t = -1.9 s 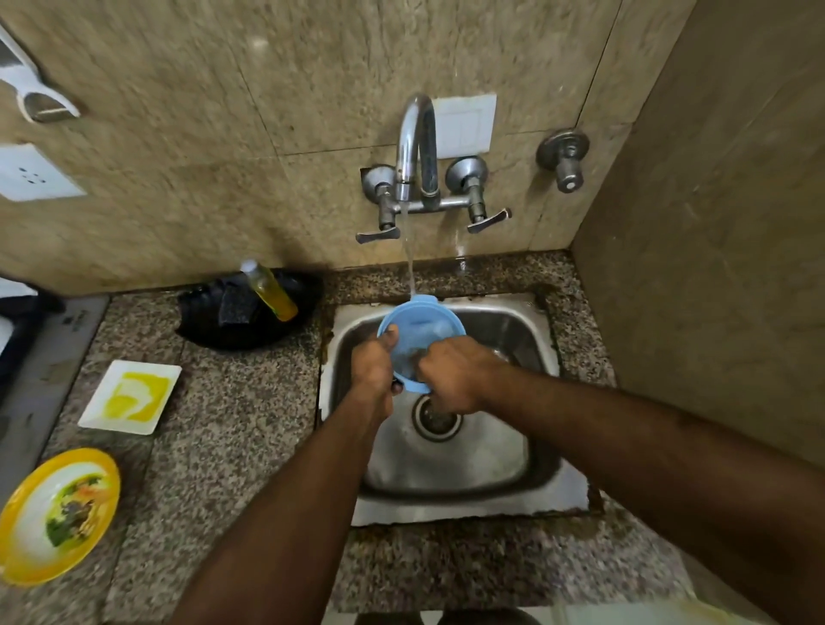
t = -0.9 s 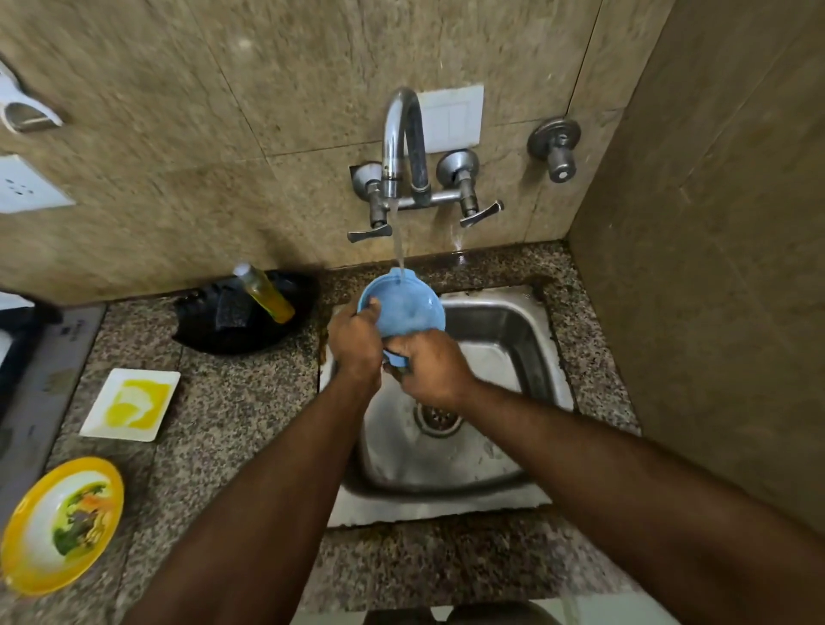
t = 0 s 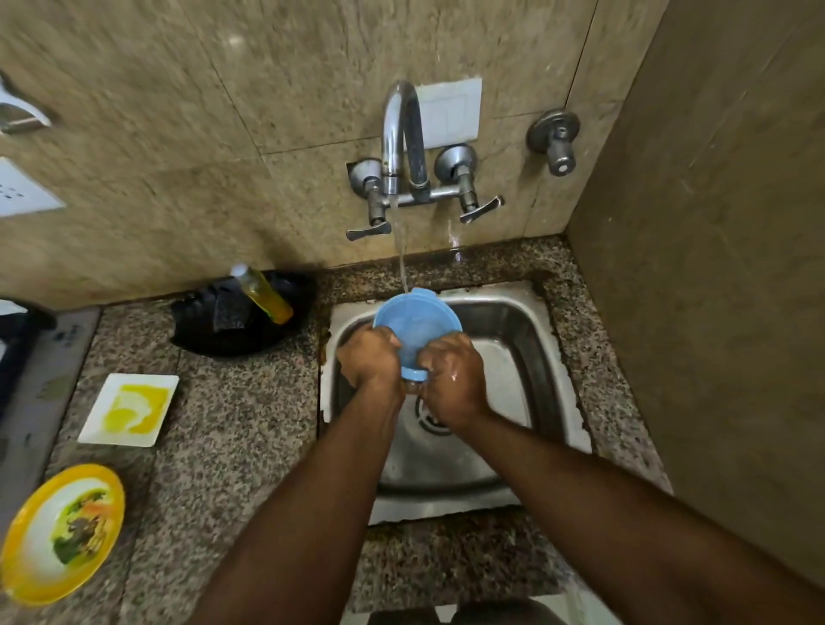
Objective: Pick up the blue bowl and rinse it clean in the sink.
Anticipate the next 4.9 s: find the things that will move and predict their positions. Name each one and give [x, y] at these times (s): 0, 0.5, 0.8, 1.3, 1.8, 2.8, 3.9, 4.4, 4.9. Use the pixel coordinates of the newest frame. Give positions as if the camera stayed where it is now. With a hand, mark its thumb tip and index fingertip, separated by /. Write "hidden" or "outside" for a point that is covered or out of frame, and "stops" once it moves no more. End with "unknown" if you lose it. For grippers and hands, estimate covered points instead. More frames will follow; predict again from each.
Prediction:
blue plastic bowl: [416, 334] [412, 351] [405, 330] [415, 336] [430, 312] [419, 339] [423, 332] [415, 334] [402, 341]
left hand: [386, 338]/[387, 335] [382, 347]/[381, 345] [387, 334]/[390, 329] [401, 351]/[405, 332] [409, 311]/[433, 311] [388, 276]/[423, 303] [398, 269]/[415, 303] [391, 269]/[410, 294] [367, 259]/[407, 285]
right hand: [399, 392]/[420, 379] [457, 335]/[433, 339] [442, 332]/[437, 334] [437, 335]/[439, 300] [447, 346]/[433, 285] [408, 285]/[414, 299] [397, 284]/[400, 303] [404, 281]/[404, 299] [392, 279]/[396, 300]

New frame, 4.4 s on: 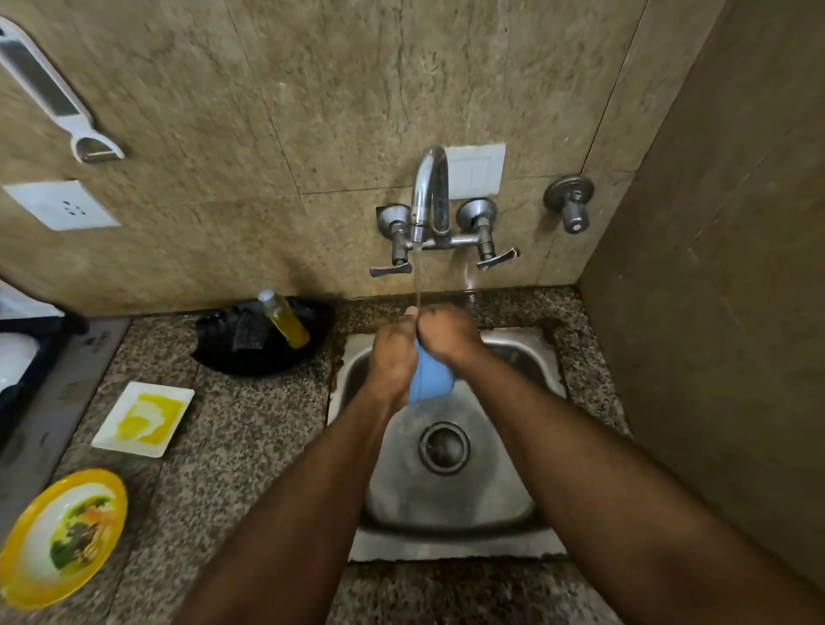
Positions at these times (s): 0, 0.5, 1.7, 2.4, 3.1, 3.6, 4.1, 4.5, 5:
blue plastic bowl: [427, 370] [415, 376] [420, 351] [421, 350] [414, 362] [398, 348] [419, 348] [437, 326] [418, 325]
left hand: [410, 306]/[426, 331] [389, 296]/[423, 322] [394, 278]/[431, 313] [412, 307]/[428, 319] [387, 331]/[412, 337] [376, 326]/[404, 329] [403, 300]/[420, 318] [421, 315]/[416, 312] [388, 316]/[394, 318]
right hand: [421, 318]/[419, 335] [410, 315]/[411, 335] [417, 304]/[416, 324] [412, 303]/[416, 317] [401, 310]/[425, 306] [392, 334]/[400, 300] [418, 310]/[410, 323] [459, 296]/[430, 306] [462, 299]/[441, 318]

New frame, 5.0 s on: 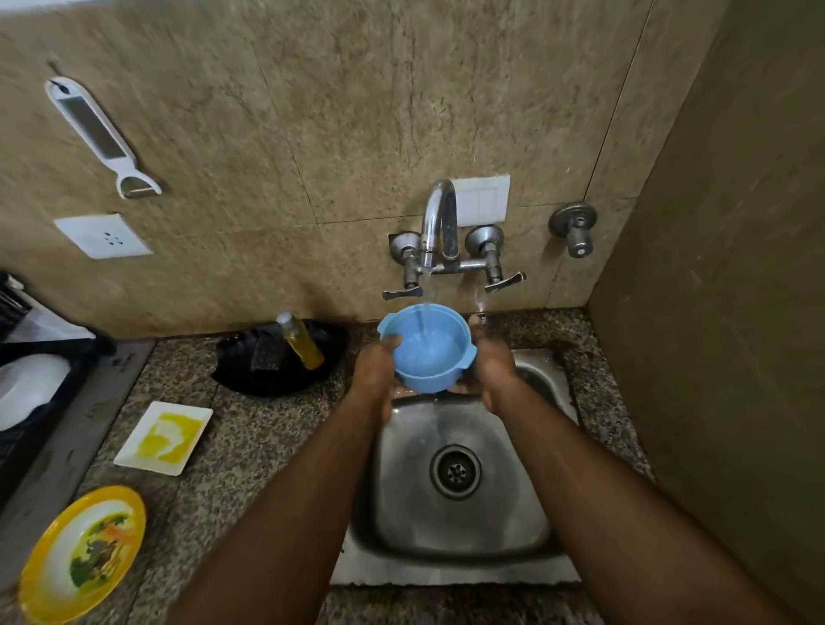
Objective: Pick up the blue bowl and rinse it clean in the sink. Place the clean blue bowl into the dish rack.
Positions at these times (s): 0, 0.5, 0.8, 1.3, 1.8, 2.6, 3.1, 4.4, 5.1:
blue plastic bowl: [428, 347] [425, 340] [432, 334] [437, 325] [448, 319] [443, 315] [442, 316] [194, 379] [5, 470]
left hand: [400, 338]/[405, 340] [394, 319]/[401, 318] [403, 321]/[410, 320] [414, 338]/[414, 325] [423, 326]/[435, 333] [442, 325]/[432, 324] [439, 330]/[433, 328] [91, 427]/[88, 385] outside
right hand: [471, 321]/[450, 340] [498, 288]/[497, 277] [457, 330]/[472, 314] [478, 332]/[471, 283] [495, 345]/[486, 281] [474, 334]/[477, 288] [475, 335]/[478, 288] [213, 387]/[203, 386] outside

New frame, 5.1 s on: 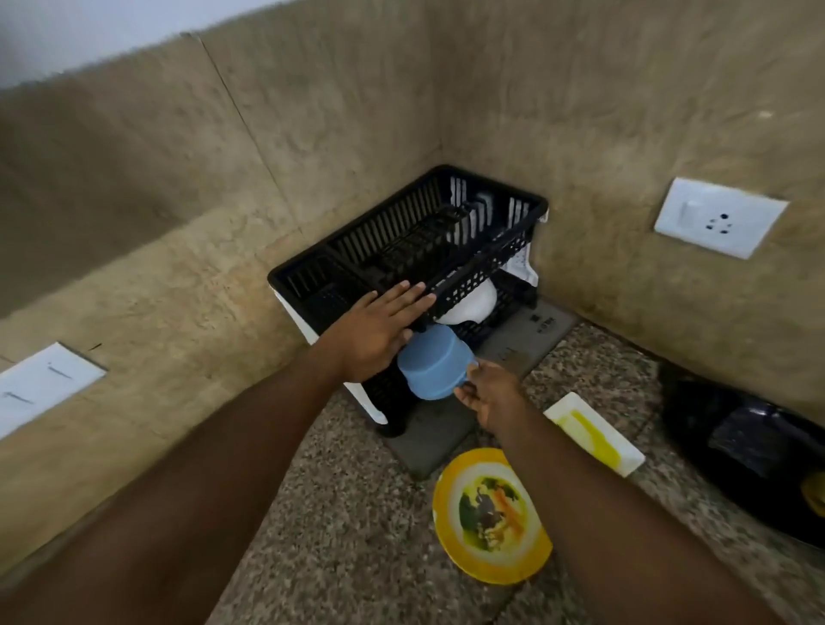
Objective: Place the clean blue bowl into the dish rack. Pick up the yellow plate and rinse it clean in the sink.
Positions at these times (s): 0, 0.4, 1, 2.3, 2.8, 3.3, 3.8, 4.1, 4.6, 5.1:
blue plastic bowl: [436, 361] [426, 359] [413, 357] [401, 341] stops
yellow-rimmed round plate with cartoon print: [492, 515] [492, 515] [492, 515] [623, 553] outside outside outside outside outside outside
left hand: [410, 327]/[430, 291] [411, 326]/[430, 292] [412, 324]/[432, 289] [567, 492]/[558, 502] outside outside outside outside outside outside
right hand: [468, 364]/[462, 363] [417, 339]/[407, 341] [418, 342]/[417, 341] [717, 565]/[701, 578] outside outside outside outside outside outside

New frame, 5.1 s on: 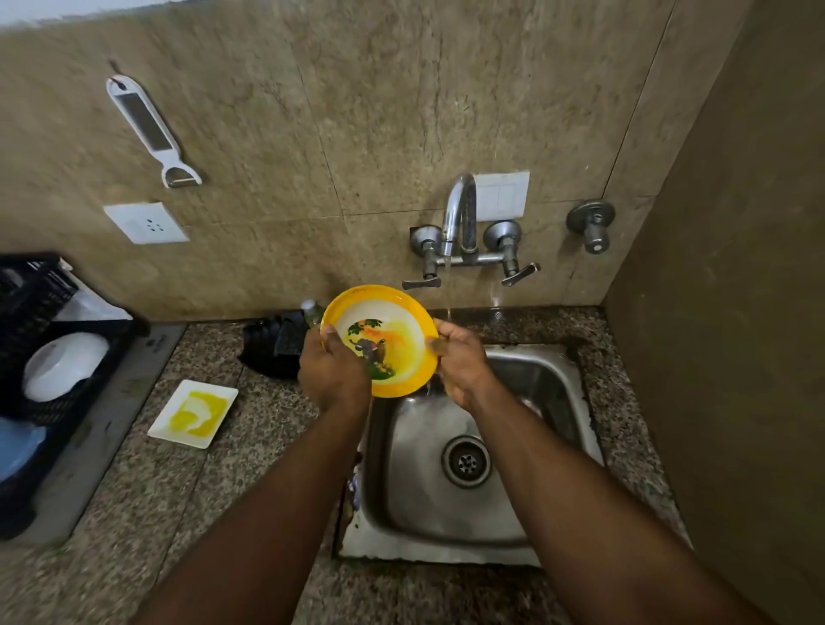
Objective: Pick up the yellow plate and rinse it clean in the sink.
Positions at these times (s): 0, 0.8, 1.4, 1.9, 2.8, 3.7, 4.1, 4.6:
yellow-rimmed round plate with cartoon print: [380, 340] [393, 327] [404, 314] [402, 322] [401, 322] [437, 359] [442, 356] [444, 363]
left hand: [319, 326]/[330, 332] [335, 331]/[344, 335] [361, 331]/[356, 332] [360, 320]/[368, 339] [346, 333]/[358, 341] [442, 298]/[421, 310] [437, 300]/[410, 321] [446, 297]/[418, 323]
right hand: [424, 343]/[413, 328] [440, 326]/[429, 310] [453, 289]/[441, 301] [454, 291]/[442, 309] [444, 319]/[436, 306] [447, 300]/[469, 328] [454, 304]/[470, 325] [449, 309]/[459, 322]

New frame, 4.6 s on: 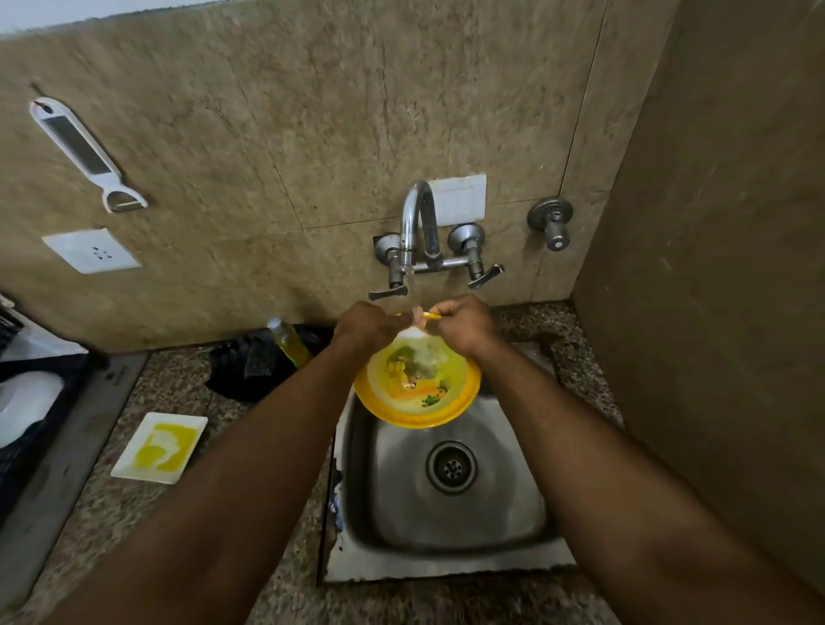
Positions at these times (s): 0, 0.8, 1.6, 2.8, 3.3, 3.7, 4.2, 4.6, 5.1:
yellow-rimmed round plate with cartoon print: [416, 372] [420, 378] [418, 354] [408, 359] [419, 368] [391, 364] [382, 362] [424, 368] [447, 359]
left hand: [412, 306]/[387, 334] [378, 320]/[384, 335] [364, 323]/[371, 342] [393, 372]/[382, 362] [389, 385]/[388, 366] [356, 376]/[360, 372] [357, 378]/[353, 368] [420, 387]/[377, 382] [468, 377]/[445, 344]
right hand: [416, 317]/[427, 329] [431, 330]/[439, 342] [385, 382]/[383, 370] [450, 350]/[459, 341] [454, 339]/[453, 348] [413, 324]/[417, 336] [417, 336]/[409, 331] [447, 345]/[444, 336] [473, 344]/[473, 325]

